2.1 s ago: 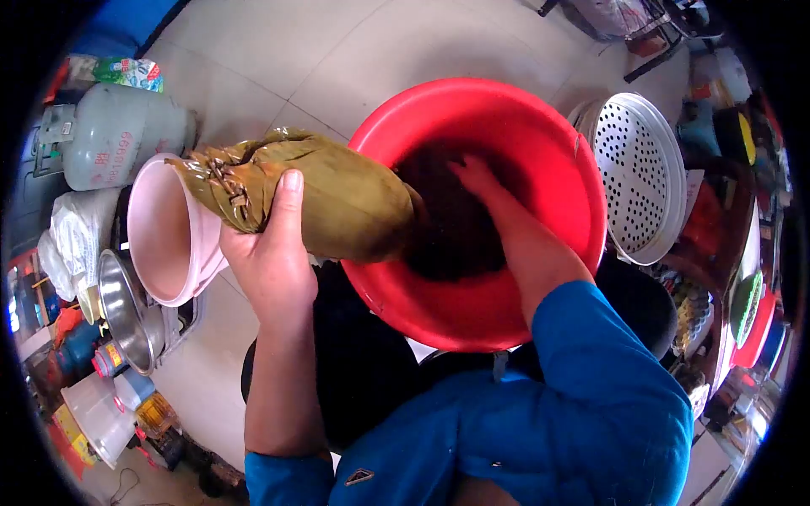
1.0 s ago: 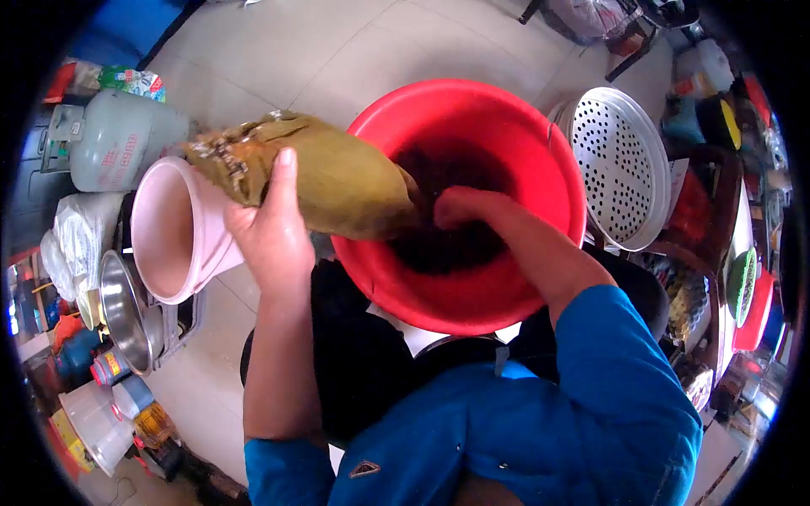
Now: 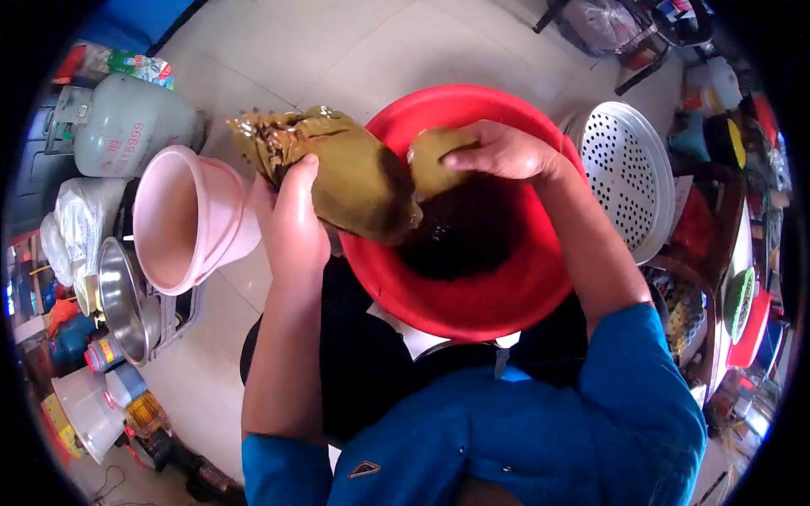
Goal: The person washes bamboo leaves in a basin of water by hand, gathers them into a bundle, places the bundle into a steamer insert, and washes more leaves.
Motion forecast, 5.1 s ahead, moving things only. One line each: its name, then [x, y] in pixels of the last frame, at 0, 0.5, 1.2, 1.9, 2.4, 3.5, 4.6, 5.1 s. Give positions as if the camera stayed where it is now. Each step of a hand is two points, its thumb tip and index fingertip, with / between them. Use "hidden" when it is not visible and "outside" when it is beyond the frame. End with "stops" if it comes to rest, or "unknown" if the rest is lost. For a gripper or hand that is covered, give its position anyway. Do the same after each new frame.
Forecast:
bundle of bamboo leaves: [335, 175] [326, 171] [326, 164] [362, 174] [310, 181] [360, 168] [331, 164] [354, 174]
left hand: [304, 156]/[302, 135] [293, 147]/[282, 132] [311, 142]/[300, 127] [345, 153]/[332, 133] [267, 152]/[257, 139] [362, 154]/[345, 136] [315, 140]/[304, 127] [339, 145]/[329, 130]
right hand: [440, 159]/[429, 154] [399, 213]/[395, 206] [448, 178]/[445, 172] [369, 176]/[364, 182] [445, 202]/[447, 194] [378, 160]/[364, 164] [449, 158]/[451, 149] [454, 180]/[455, 174]

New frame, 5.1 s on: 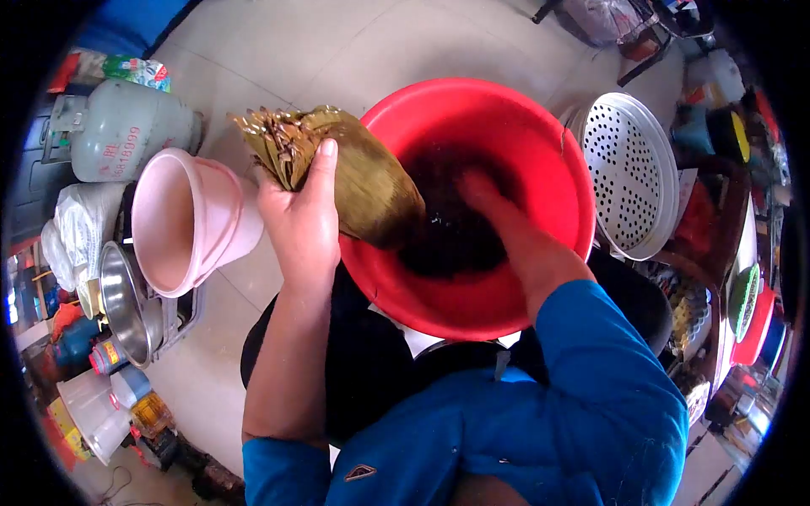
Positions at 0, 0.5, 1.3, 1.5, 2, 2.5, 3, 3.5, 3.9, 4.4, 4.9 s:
bundle of bamboo leaves: [342, 175] [374, 169] [317, 172] [316, 161] [335, 160] [348, 168] [306, 180] [314, 170] [330, 172] [327, 177] [311, 189]
left hand: [325, 145]/[316, 130] [348, 126]/[340, 113] [298, 146]/[289, 133] [299, 144]/[289, 126] [321, 129]/[306, 117] [333, 145]/[321, 130] [279, 160]/[268, 145] [294, 145]/[282, 130] [314, 133]/[299, 121] [317, 155]/[295, 137] [293, 175]/[273, 153]
right hand: [454, 175]/[455, 169] [392, 160]/[379, 166] [446, 158]/[455, 146] [435, 168]/[439, 163] [449, 142]/[432, 147] [367, 191]/[363, 180] [426, 181]/[434, 157] [436, 156]/[442, 149] [426, 170]/[416, 165] [364, 205]/[363, 196] [417, 162]/[421, 149]

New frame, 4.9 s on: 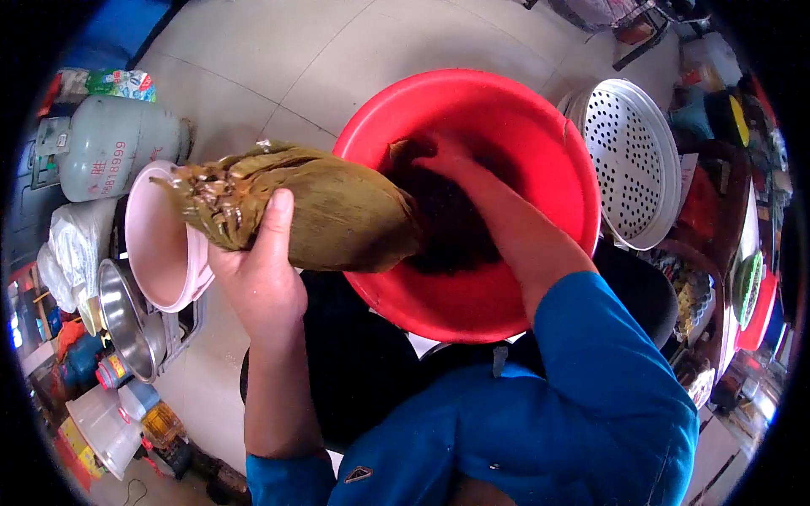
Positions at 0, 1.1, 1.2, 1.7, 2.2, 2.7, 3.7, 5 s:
bundle of bamboo leaves: [301, 206] [320, 194] [300, 193] [289, 215] [291, 199] [321, 186] [289, 168] [297, 185]
left hand: [280, 194]/[256, 170] [307, 174]/[281, 159] [265, 172]/[245, 158] [243, 205]/[225, 177] [261, 185]/[242, 161] [306, 162]/[289, 143] [237, 153]/[208, 141] [273, 179]/[245, 152]
right hand: [413, 158]/[416, 144] [340, 208]/[326, 183] [358, 218]/[347, 198] [413, 202]/[416, 151] [431, 179]/[430, 153] [444, 167]/[440, 158] [415, 211]/[411, 206] [387, 202]/[389, 187]

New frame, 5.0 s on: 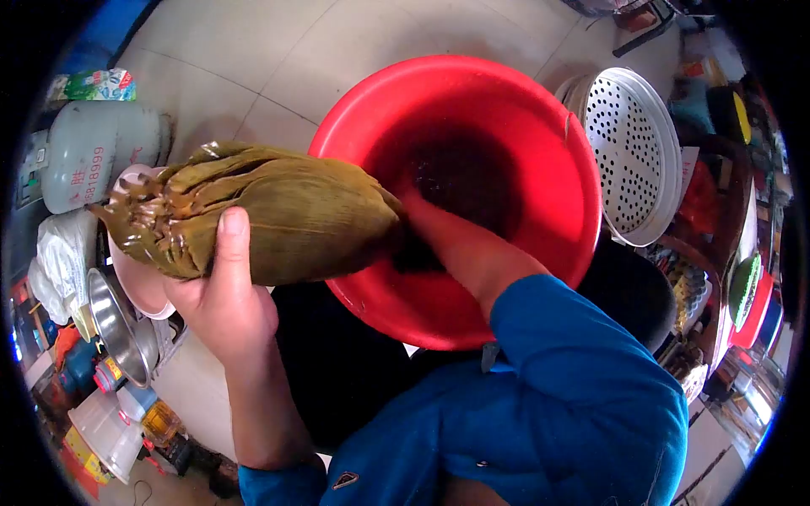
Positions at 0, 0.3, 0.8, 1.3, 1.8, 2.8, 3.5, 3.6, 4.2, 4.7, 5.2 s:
bundle of bamboo leaves: [259, 213] [270, 215] [272, 230] [297, 186] [312, 186] [286, 197] [303, 201] [286, 215] [280, 180] [312, 182] [319, 199]
left hand: [230, 209]/[198, 178] [251, 204]/[226, 175] [276, 220]/[245, 194] [298, 186]/[276, 151] [298, 160]/[271, 138] [264, 160]/[237, 145] [271, 181]/[244, 163] [246, 179]/[222, 165] [260, 153]/[237, 133] [298, 133]/[275, 117] [306, 169]/[277, 148]
right hand: [374, 194]/[376, 178] [403, 215]/[407, 195] [477, 173]/[480, 176] [456, 165]/[476, 157] [420, 164]/[414, 132] [444, 133]/[440, 130] [347, 220]/[343, 209] [398, 233]/[401, 229] [441, 161]/[446, 149] [452, 130]/[437, 134] [336, 217]/[335, 206]

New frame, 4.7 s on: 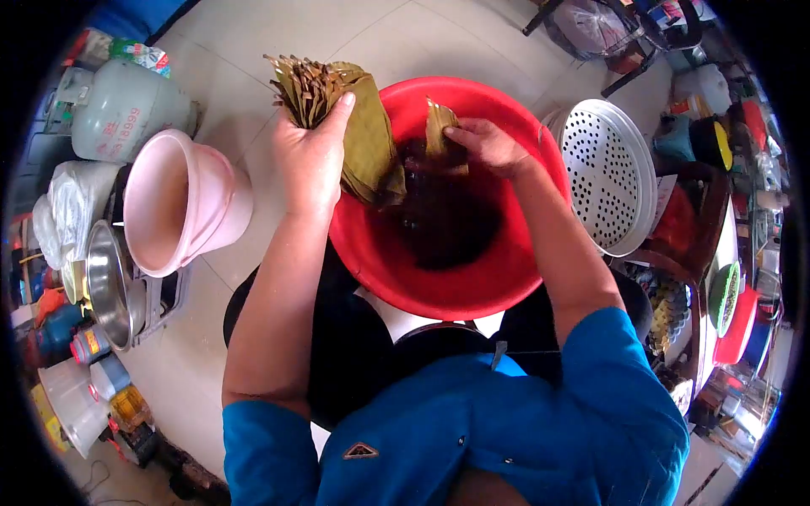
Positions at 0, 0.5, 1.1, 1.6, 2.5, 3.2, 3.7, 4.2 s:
bundle of bamboo leaves: [348, 129] [349, 145] [318, 135] [336, 130] [312, 127] [330, 120] [356, 137] [363, 146]
left hand: [348, 94]/[334, 83] [349, 115]/[332, 101] [309, 105]/[295, 91] [329, 95]/[311, 84] [293, 96]/[274, 86] [323, 91]/[302, 78] [370, 111]/[347, 90] [366, 115]/[357, 96]
right hand: [447, 128]/[435, 135] [357, 163]/[355, 162] [434, 161]/[440, 155] [448, 129]/[447, 135] [429, 214]/[432, 214] [447, 133]/[443, 129] [366, 114]/[352, 123] [366, 128]/[351, 121]

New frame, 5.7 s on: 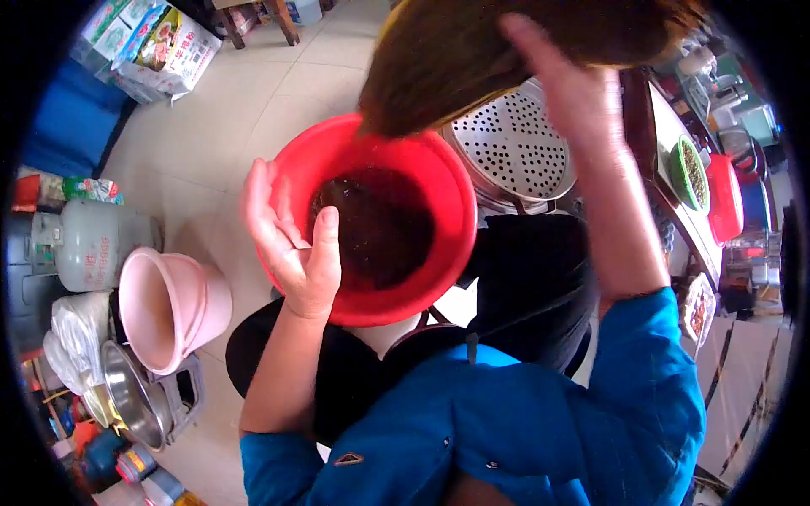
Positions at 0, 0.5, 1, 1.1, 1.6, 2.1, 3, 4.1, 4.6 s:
bundle of bamboo leaves: [506, 51] [487, 131] [494, 133] stops
single bamboo leaf: hidden hidden hidden hidden hidden hidden [321, 174] [273, 201] [256, 194]
left hand: [329, 207]/[260, 169] [354, 204]/[335, 178] [349, 210]/[323, 181] [318, 188]/[299, 170] [331, 208]/[326, 219] [316, 211]/[333, 206] [284, 203]/[263, 188] [258, 192]/[257, 187] [223, 180]/[231, 174]
right hand: [507, 32]/[513, 10] [488, 147]/[472, 127] [499, 126]/[483, 110] [435, 106]/[422, 90] [351, 203]/[351, 172] [350, 211]/[348, 195] [333, 166]/[337, 169] [353, 200]/[358, 195] [332, 174]/[324, 170]

